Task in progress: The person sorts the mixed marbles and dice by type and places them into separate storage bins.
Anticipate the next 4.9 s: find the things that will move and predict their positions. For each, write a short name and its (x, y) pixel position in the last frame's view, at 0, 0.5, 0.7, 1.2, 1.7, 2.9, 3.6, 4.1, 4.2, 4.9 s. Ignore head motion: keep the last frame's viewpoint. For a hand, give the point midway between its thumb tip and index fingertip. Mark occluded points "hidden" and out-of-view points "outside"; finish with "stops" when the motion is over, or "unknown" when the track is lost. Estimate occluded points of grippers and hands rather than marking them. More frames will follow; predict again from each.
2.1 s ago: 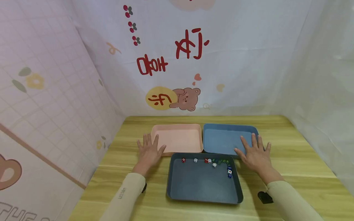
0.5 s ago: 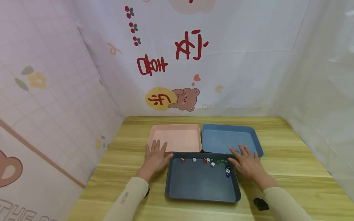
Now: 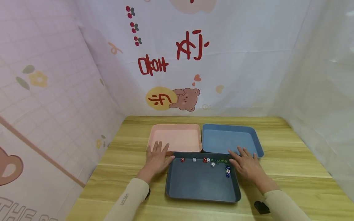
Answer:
left hand: (171, 151) (173, 152) (174, 153) (178, 155) (179, 157) (182, 162) (184, 162) (184, 162) (184, 161) (180, 155)

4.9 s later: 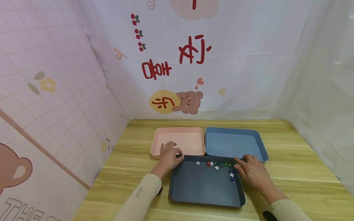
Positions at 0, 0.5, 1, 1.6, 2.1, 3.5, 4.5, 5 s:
red die: (183, 156) (176, 149) (173, 144) (172, 142) (174, 146) stops
left hand: (183, 158) (176, 151) (173, 146) (172, 144) (174, 143) (182, 147) (193, 152) (194, 153)

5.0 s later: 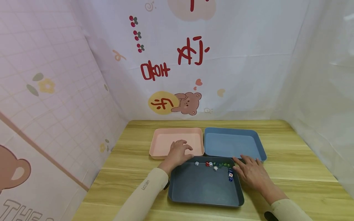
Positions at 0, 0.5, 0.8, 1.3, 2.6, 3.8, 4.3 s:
white die: (197, 163) (197, 163) (197, 163) (197, 163) (196, 165) (191, 158) (181, 150)
left hand: (193, 154) (193, 155) (193, 155) (194, 158) (197, 167) (191, 160) (181, 152)

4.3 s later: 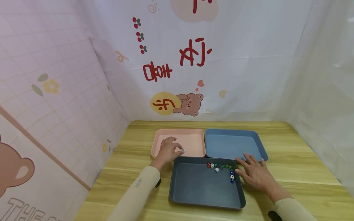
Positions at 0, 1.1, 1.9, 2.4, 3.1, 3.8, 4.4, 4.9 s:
white die: (183, 151) (168, 149) stops
left hand: (183, 153) (167, 145) (168, 144) (171, 145) (183, 145) (202, 148) (212, 158) (215, 164)

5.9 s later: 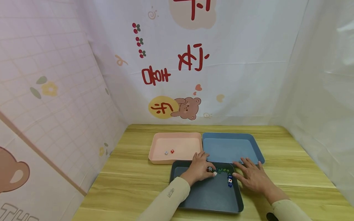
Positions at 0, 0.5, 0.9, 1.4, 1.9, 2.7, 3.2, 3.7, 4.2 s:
white die: (215, 174) (215, 174) (216, 175) (216, 172) (213, 166) (202, 154) (180, 146) (167, 144) (168, 146)
left hand: (216, 174) (216, 175) (216, 176) (216, 174) (213, 168) (201, 156) (179, 147) (166, 145) (167, 146)

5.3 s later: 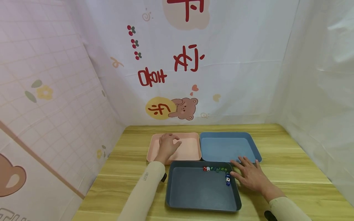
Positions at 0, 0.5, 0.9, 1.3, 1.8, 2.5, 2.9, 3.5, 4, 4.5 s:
red die: (205, 169) (205, 169) (205, 169) (205, 169) (205, 169) (205, 169) (205, 170) (205, 169) (203, 164) (196, 157)
left hand: (181, 142) (196, 148) (205, 155) (208, 163) (207, 169) (206, 172) (206, 172) (205, 171) (203, 166) (196, 159)

